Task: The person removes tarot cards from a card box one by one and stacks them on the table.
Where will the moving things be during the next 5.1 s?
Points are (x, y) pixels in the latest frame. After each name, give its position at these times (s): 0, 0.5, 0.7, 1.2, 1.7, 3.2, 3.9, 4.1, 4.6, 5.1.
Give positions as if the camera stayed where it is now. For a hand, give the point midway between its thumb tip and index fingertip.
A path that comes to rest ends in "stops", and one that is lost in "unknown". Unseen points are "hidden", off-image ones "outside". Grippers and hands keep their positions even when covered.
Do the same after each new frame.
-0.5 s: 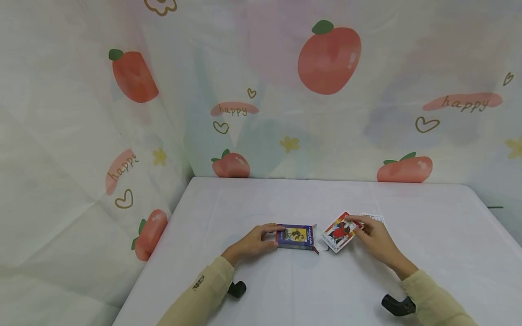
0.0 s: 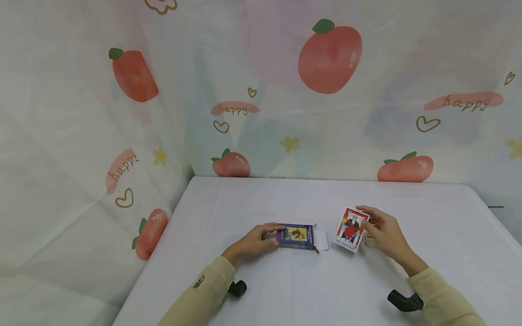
tarot card with red-robed figure: (352, 229) (362, 227) (368, 227) (375, 226) (379, 223) (376, 228) stops
right hand: (367, 214) (377, 210) (382, 208) (389, 208) (393, 204) (388, 216) stops

